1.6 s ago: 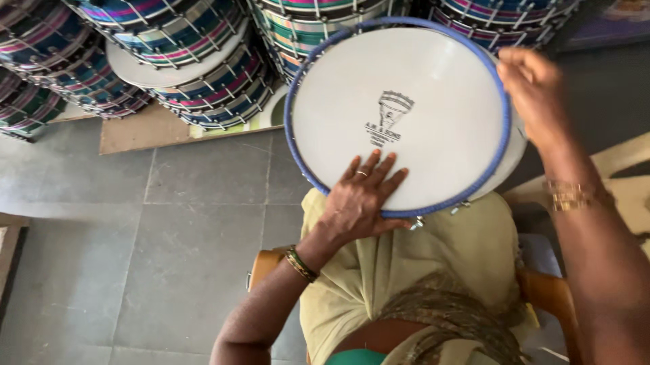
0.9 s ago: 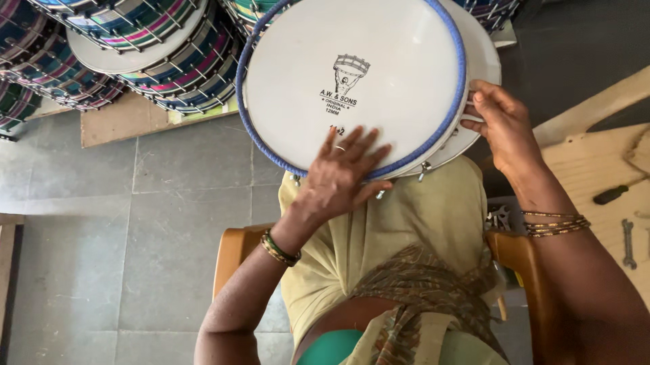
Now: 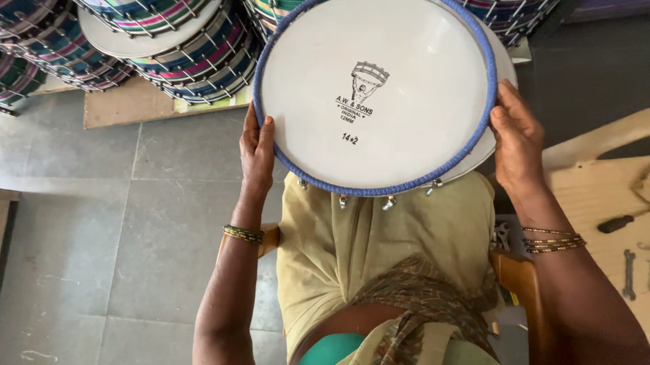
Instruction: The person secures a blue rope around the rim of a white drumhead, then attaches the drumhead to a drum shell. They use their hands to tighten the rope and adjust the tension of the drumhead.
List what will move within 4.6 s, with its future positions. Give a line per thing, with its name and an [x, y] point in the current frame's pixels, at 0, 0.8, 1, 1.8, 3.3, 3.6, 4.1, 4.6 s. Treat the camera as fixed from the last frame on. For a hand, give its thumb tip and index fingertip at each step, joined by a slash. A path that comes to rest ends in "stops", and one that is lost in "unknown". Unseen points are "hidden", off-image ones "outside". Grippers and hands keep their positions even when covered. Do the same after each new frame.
white drum with blue rope rim: [374, 91] [361, 82] [348, 86] [358, 87] [359, 74] stops
left hand: [268, 119]/[254, 100] [266, 122]/[251, 94] [242, 112]/[260, 98] [248, 115]/[269, 104] [243, 106]/[235, 103] [274, 96]/[253, 76] [451, 151]/[454, 111] [464, 130]/[464, 120]
right hand: [494, 109]/[490, 83] [473, 109]/[491, 88] [469, 106]/[465, 94] [485, 110]/[458, 103] [494, 92]/[470, 100] [467, 129]/[456, 117] [437, 146]/[437, 149] [447, 138]/[448, 132]

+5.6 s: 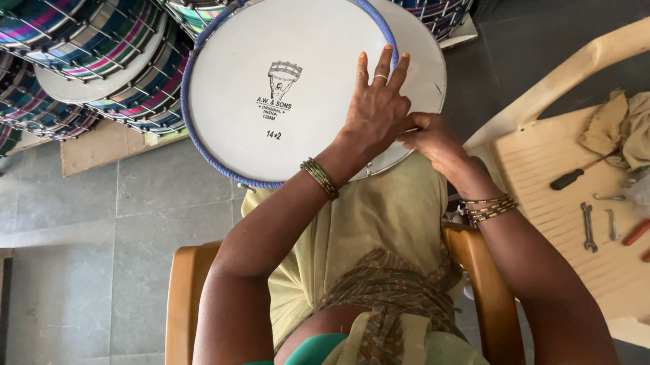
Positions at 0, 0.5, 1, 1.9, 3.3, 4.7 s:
left hand: [401, 117]/[385, 118] [404, 117]/[391, 117] [392, 132]/[389, 83] [394, 110]/[391, 102] [394, 102]/[389, 95] [397, 99]/[389, 94]
right hand: [399, 137]/[395, 131] [398, 134]/[392, 121] [395, 121]/[394, 116] [416, 115]/[408, 107] [396, 121]/[389, 113] [401, 112]/[392, 111]

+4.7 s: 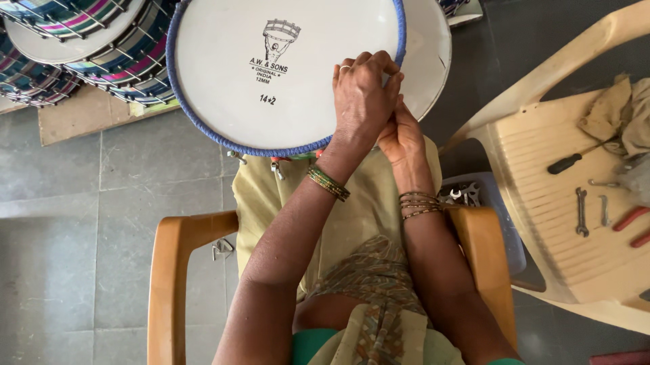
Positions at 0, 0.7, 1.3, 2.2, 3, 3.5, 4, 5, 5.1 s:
white drum with blue rope rim: [285, 59] [287, 59] [287, 57] [288, 59] [289, 56] [288, 55] [287, 56] [283, 82] [283, 82]
metal tension hook bolt: hidden hidden hidden hidden hidden hidden [395, 89] [396, 114] [396, 114]
left hand: [398, 77]/[390, 72] [399, 79]/[392, 73] [399, 78]/[391, 75] [401, 79]/[393, 76] [400, 77]/[392, 73] [400, 76]/[391, 74] [398, 81]/[387, 64] [268, 185]/[266, 188] [289, 199]/[282, 187]
right hand: [401, 94]/[391, 93] [403, 88]/[390, 99] [404, 90]/[398, 104] [408, 86]/[392, 103] [410, 84]/[399, 111] [404, 87]/[398, 108] [416, 90]/[394, 111] [428, 126]/[404, 131] [402, 139]/[382, 146]

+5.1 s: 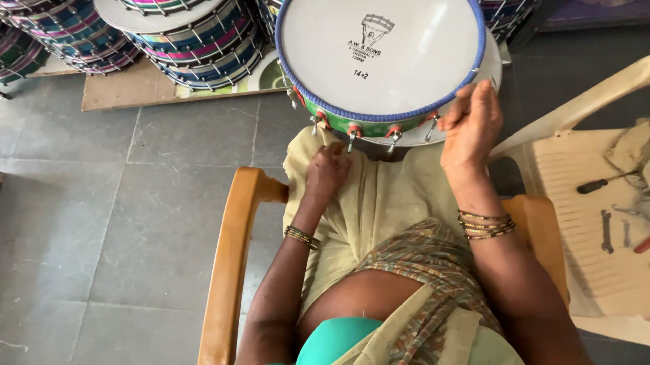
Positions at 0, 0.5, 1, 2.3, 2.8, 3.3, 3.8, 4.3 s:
metal tension hook bolt: [351, 140] [354, 142] [353, 134] [359, 129] [357, 131] [364, 134] [357, 128] hidden
left hand: [349, 156]/[343, 144] [351, 154]/[347, 146] [352, 150]/[349, 145] [360, 138]/[348, 126] [353, 133]/[344, 129] [361, 137]/[352, 131] [364, 124]/[360, 105] [387, 127]/[392, 105]
right hand: [490, 83]/[465, 96] [356, 150]/[363, 144] [346, 140]/[351, 138] [363, 137]/[359, 130] [365, 143]/[356, 149] [368, 141]/[357, 140] [368, 143]/[359, 145] [394, 139]/[385, 142]

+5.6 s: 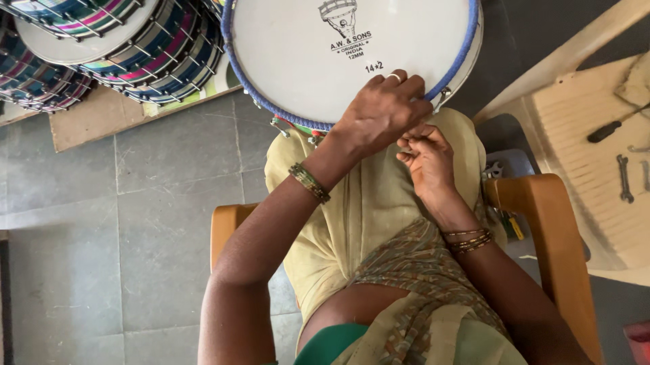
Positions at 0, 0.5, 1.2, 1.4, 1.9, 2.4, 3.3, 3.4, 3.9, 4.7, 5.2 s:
white drum with blue rope rim: [350, 39] [346, 41] [346, 46] [346, 47] [348, 47] [344, 47] stops
left hand: [416, 114]/[421, 106] [408, 112]/[418, 103] [404, 118]/[416, 110] [402, 116]/[411, 108] [402, 118]/[419, 102] [403, 115]/[419, 102] [419, 120]/[425, 102] stops
right hand: [413, 139]/[416, 131] [416, 128]/[409, 138] [412, 129]/[398, 134] [414, 124]/[400, 132] [419, 125]/[404, 133] [419, 131]/[403, 134] [408, 138]/[411, 127] [404, 138]/[413, 124] [403, 136]/[410, 127] stops

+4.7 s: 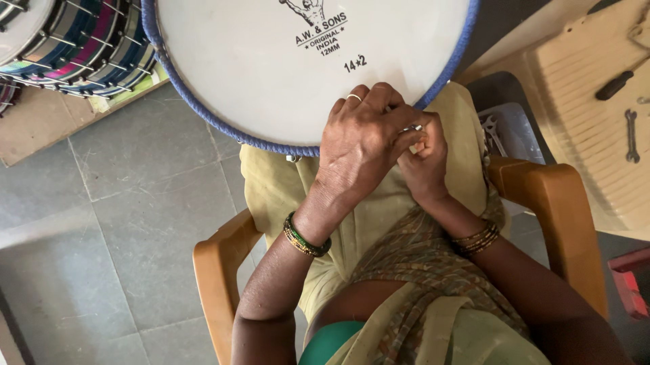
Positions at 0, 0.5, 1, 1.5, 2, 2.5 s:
left hand: [419, 136]/[420, 117] [420, 136]/[422, 116] [420, 136]/[416, 119] [422, 137]/[414, 117] [418, 140]/[414, 106] [419, 134]/[404, 116]
right hand: [395, 138]/[406, 122] [398, 134]/[407, 122] [398, 133]/[408, 127] [404, 133]/[410, 135] [403, 136]/[411, 123] [410, 136]/[421, 127]

